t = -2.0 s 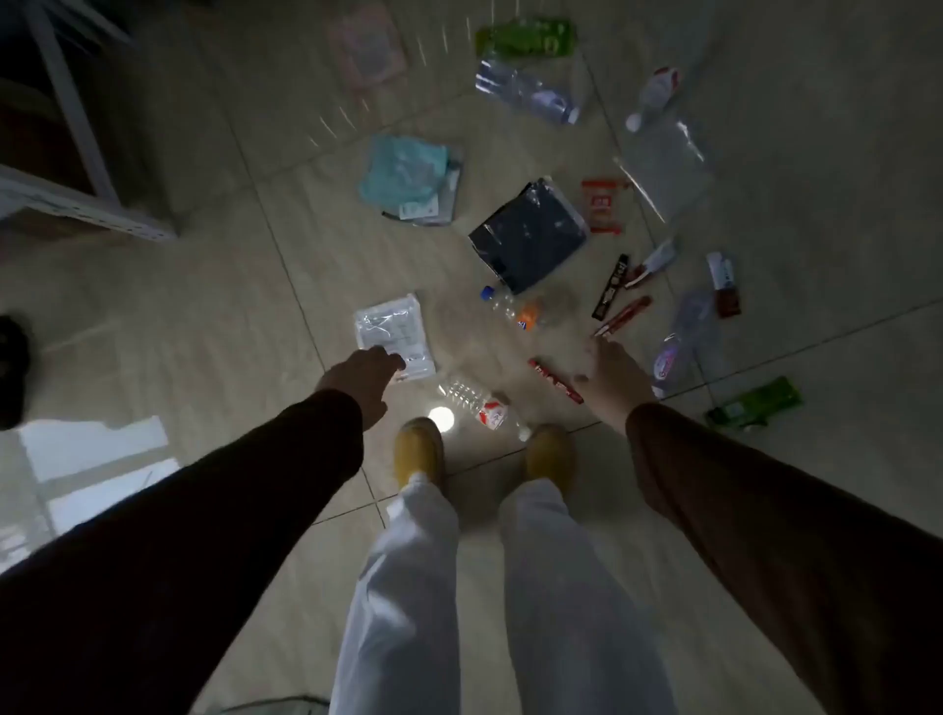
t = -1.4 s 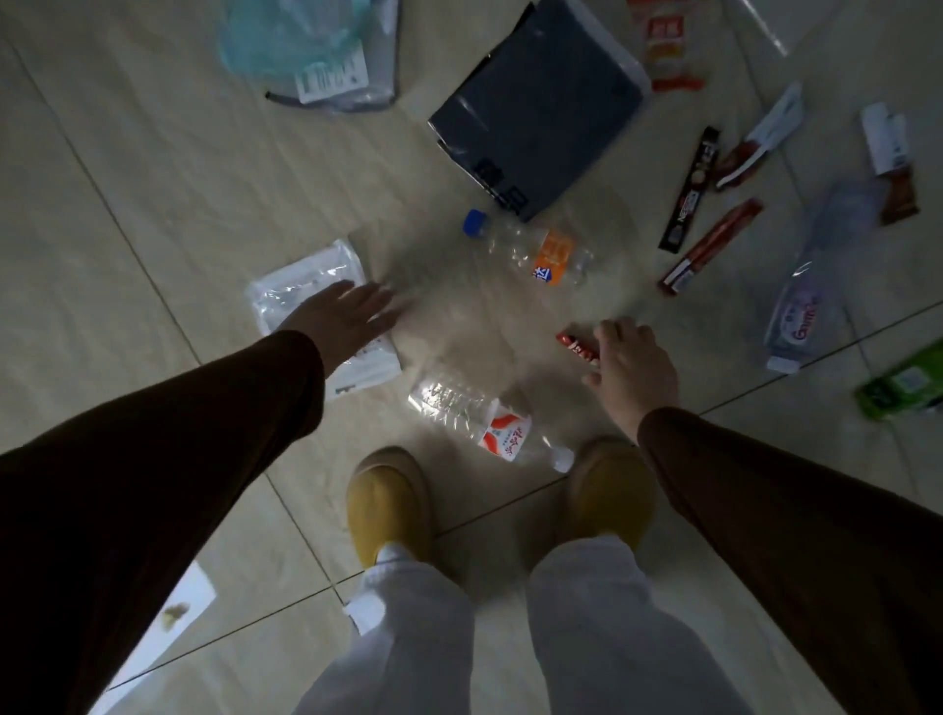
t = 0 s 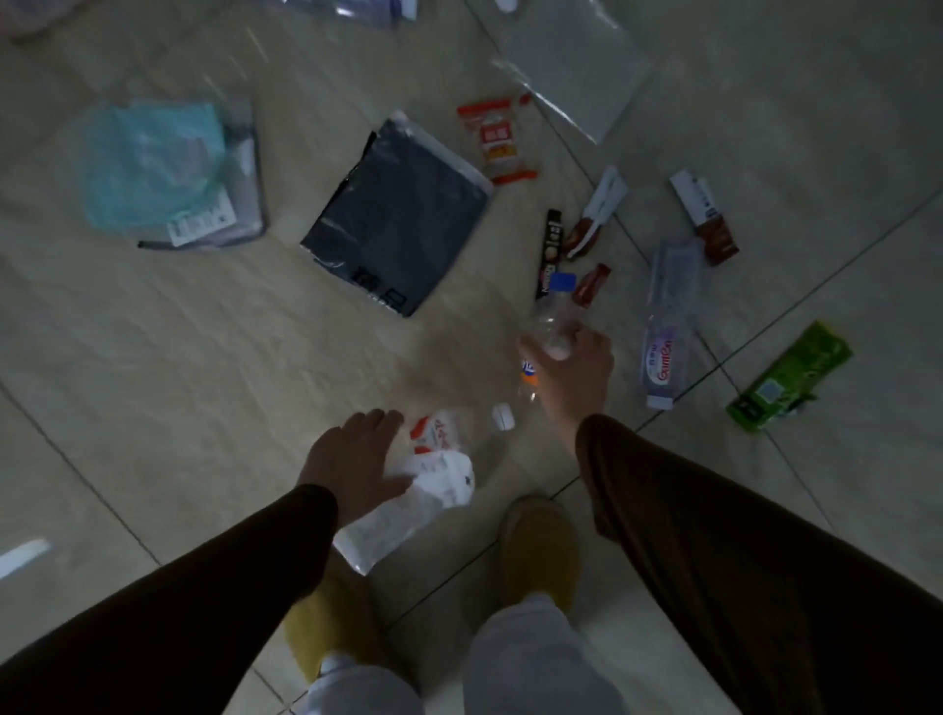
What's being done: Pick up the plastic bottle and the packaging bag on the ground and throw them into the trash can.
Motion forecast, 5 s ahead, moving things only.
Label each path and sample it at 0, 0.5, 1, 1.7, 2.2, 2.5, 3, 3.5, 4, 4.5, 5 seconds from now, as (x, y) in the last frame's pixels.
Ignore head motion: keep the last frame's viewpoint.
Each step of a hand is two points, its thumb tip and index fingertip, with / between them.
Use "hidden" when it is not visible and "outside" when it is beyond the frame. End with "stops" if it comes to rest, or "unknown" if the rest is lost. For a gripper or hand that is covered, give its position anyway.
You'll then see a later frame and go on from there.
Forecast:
white printed pouch: (404, 510) (447, 456) (508, 520) outside outside outside outside hidden hidden outside outside
clear bottle with red label: (435, 435) (456, 377) (492, 383) outside outside outside outside outside hidden hidden hidden
blue-capped orange soda bottle: (547, 333) (552, 294) (712, 398) outside outside outside outside outside outside outside hidden
red stick wrapper: (586, 292) (581, 286) (738, 354) outside outside outside outside outside outside hidden hidden
left hand: (417, 474)/(400, 414) (450, 428)/(425, 388) (503, 481)/(449, 436) outside outside outside outside outside outside outside outside
right hand: (520, 341)/(558, 336) (515, 298)/(558, 299) (679, 405)/(708, 385) outside outside outside outside outside outside outside outside

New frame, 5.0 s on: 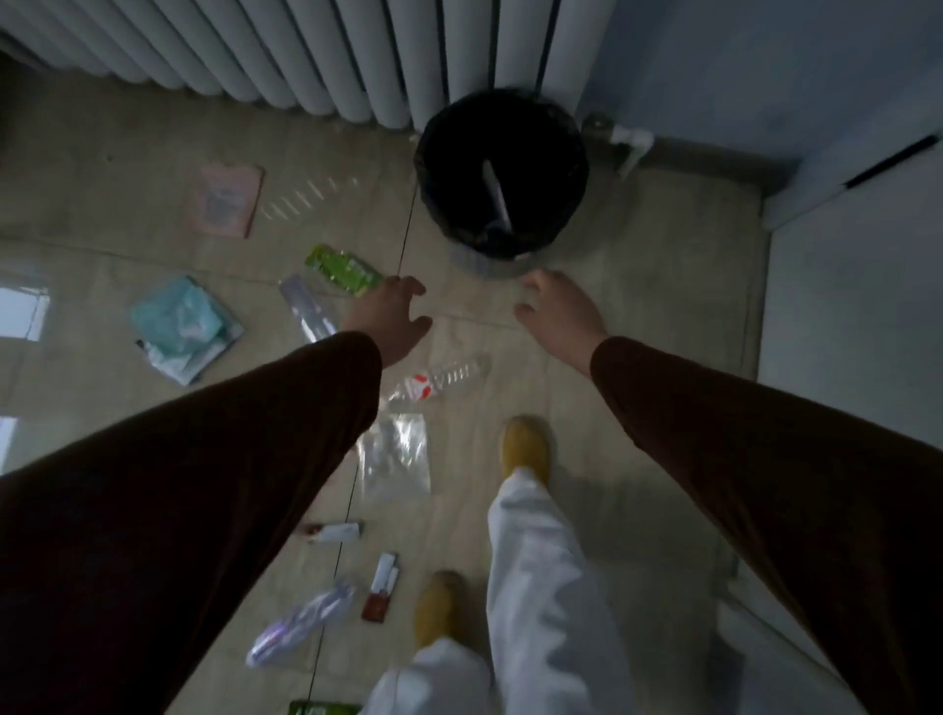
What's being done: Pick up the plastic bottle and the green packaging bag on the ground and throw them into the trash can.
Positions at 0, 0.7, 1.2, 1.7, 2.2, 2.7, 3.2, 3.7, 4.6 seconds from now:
clear bottle with purple label: (301, 622) (301, 622) (301, 622) (301, 622) (323, 606) (280, 596) (355, 543) (293, 532) (302, 543)
green snack bag: (324, 708) (324, 708) (324, 708) (324, 708) outside (351, 671) (370, 593) (381, 516) (391, 556)
clear plastic bag: (395, 456) (395, 456) (395, 456) (395, 456) (395, 456) (395, 456) (395, 456) (395, 456) (395, 519)
left hand: (428, 321)/(418, 293) outside/(320, 684) outside outside (299, 648)/(292, 610) (268, 651)/(253, 607) (333, 577)/(324, 537) (286, 573)/(269, 548) (309, 570)/(290, 544)
right hand: (519, 307)/(525, 283) outside/(452, 677) outside outside outside/(343, 713) (343, 671)/(355, 665) (364, 587)/(386, 580) (373, 515)/(377, 514) (386, 549)/(396, 553)

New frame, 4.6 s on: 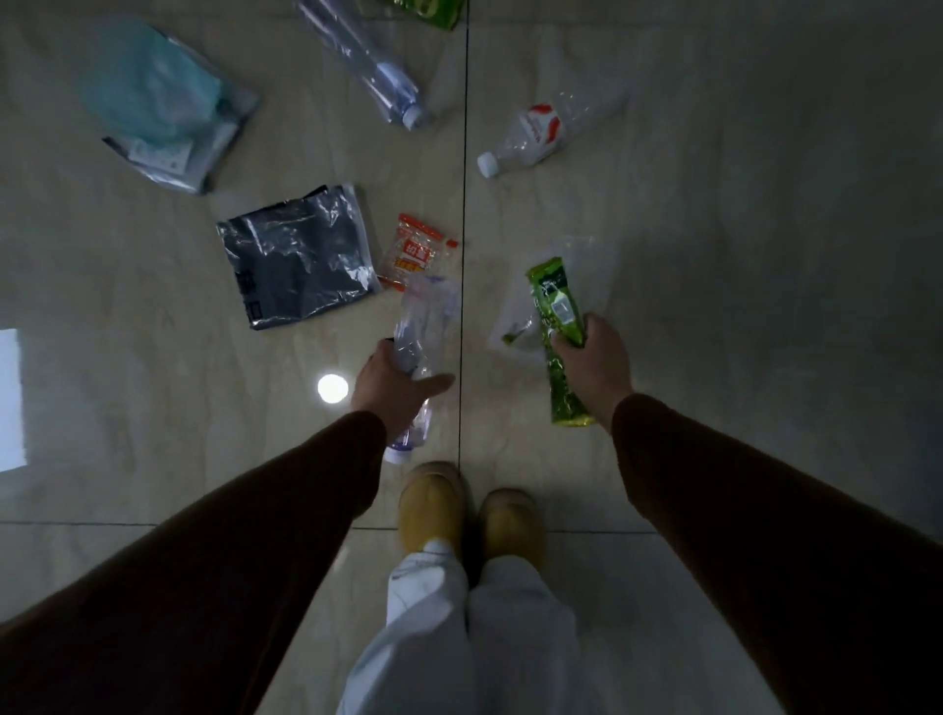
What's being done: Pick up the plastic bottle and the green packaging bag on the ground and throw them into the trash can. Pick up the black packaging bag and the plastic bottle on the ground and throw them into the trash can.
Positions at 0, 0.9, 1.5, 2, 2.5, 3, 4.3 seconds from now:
clear bottle with purple label: (418, 366) (643, 14) outside outside outside stops
green snack bag: (561, 342) outside outside outside outside hidden hidden
black stick wrapper: hidden (720, 85) outside hidden hidden hidden hidden
clear plastic bag: (551, 299) outside outside outside outside outside hidden
left hand: (452, 378)/(410, 357) outside outside outside outside outside (202, 231)/(196, 183)
right hand: (552, 335)/(564, 341) outside outside outside outside outside (375, 237)/(422, 230)

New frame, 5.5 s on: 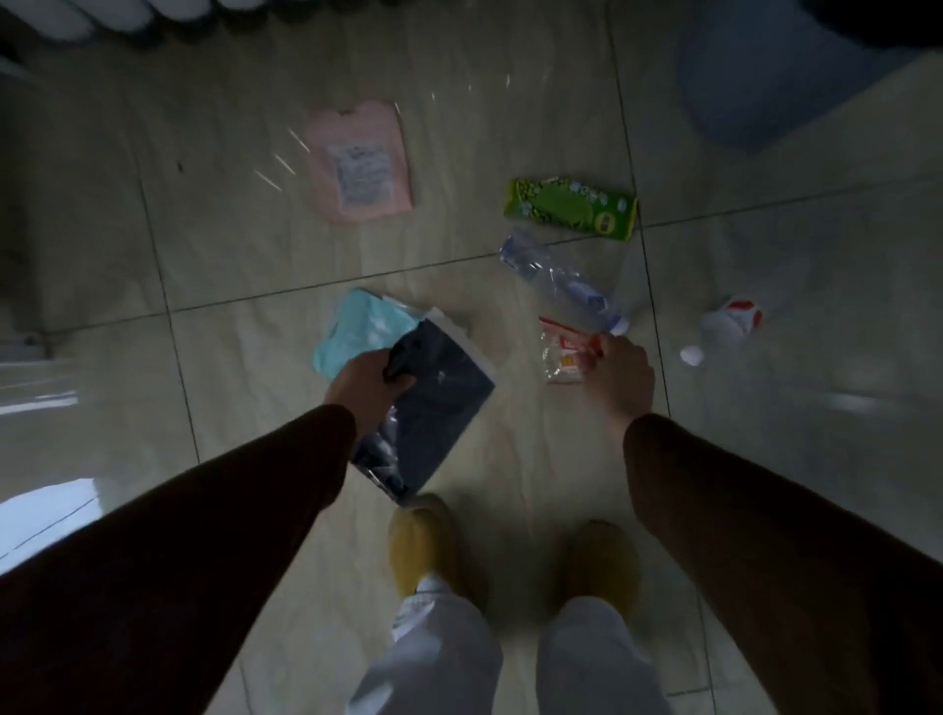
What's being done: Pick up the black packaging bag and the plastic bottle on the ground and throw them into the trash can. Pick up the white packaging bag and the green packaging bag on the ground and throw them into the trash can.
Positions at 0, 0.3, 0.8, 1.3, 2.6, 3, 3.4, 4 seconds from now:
black packaging bag: (423, 407) (396, 363) (405, 372) (465, 361) outside outside outside outside
orange snack wrapper: (569, 351) (552, 302) (547, 340) (648, 357) outside hidden hidden hidden
teal plastic bag: (361, 330) (355, 303) (361, 320) (434, 292) outside outside outside outside
clear bottle with purple label: (564, 284) (564, 284) (555, 309) (676, 344) outside outside outside outside
left hand: (411, 380)/(401, 377) (377, 345)/(342, 326) (376, 357)/(354, 325) (466, 338)/(457, 326) outside outside outside (678, 298)/(651, 241)
right hand: (584, 349)/(589, 352) (562, 304)/(576, 288) (545, 347)/(573, 324) (654, 368)/(690, 346) outside outside outside (936, 250)/(898, 222)

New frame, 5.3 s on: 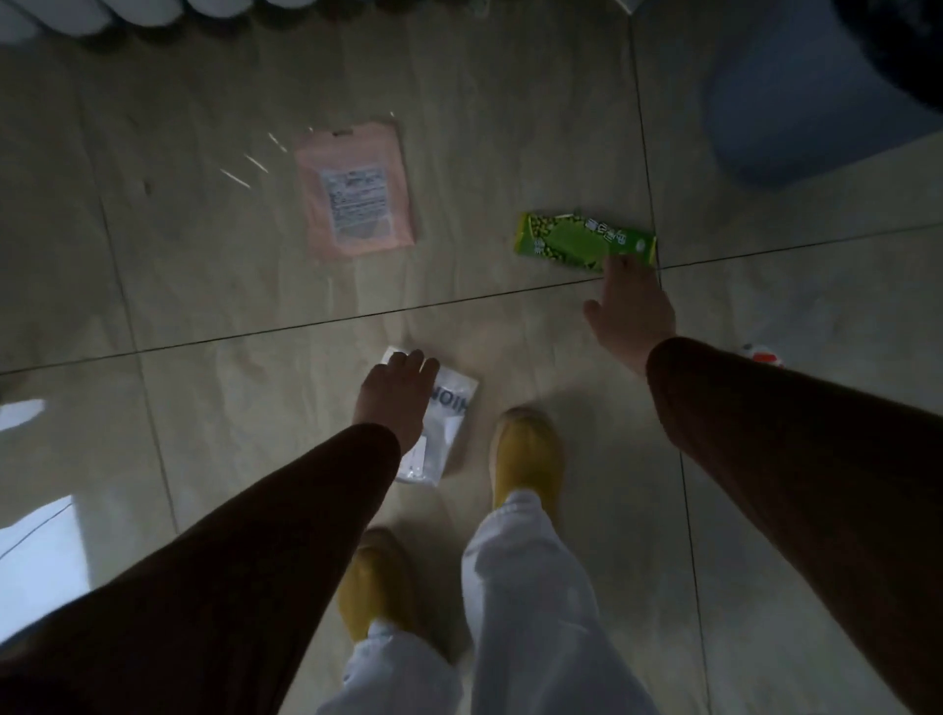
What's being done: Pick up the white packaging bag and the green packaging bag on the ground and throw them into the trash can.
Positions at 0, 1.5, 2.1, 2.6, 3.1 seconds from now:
white bag with barcode label: (429, 417) (539, 259) (765, 246) outside hidden
green snack bag: (585, 243) (665, 306) (759, 337) (789, 361) outside
pink pouch: (355, 190) (456, 311) (610, 308) (694, 301) outside
clear bottle with red label: (766, 355) (766, 355) (794, 355) (830, 384) outside
left hand: (411, 422)/(427, 367) (484, 239)/(471, 223) (652, 254)/(673, 200) (730, 240)/(734, 236) outside
right hand: (594, 300)/(608, 270) (679, 323)/(679, 323) (773, 345)/(793, 363) (833, 361)/(876, 383) outside

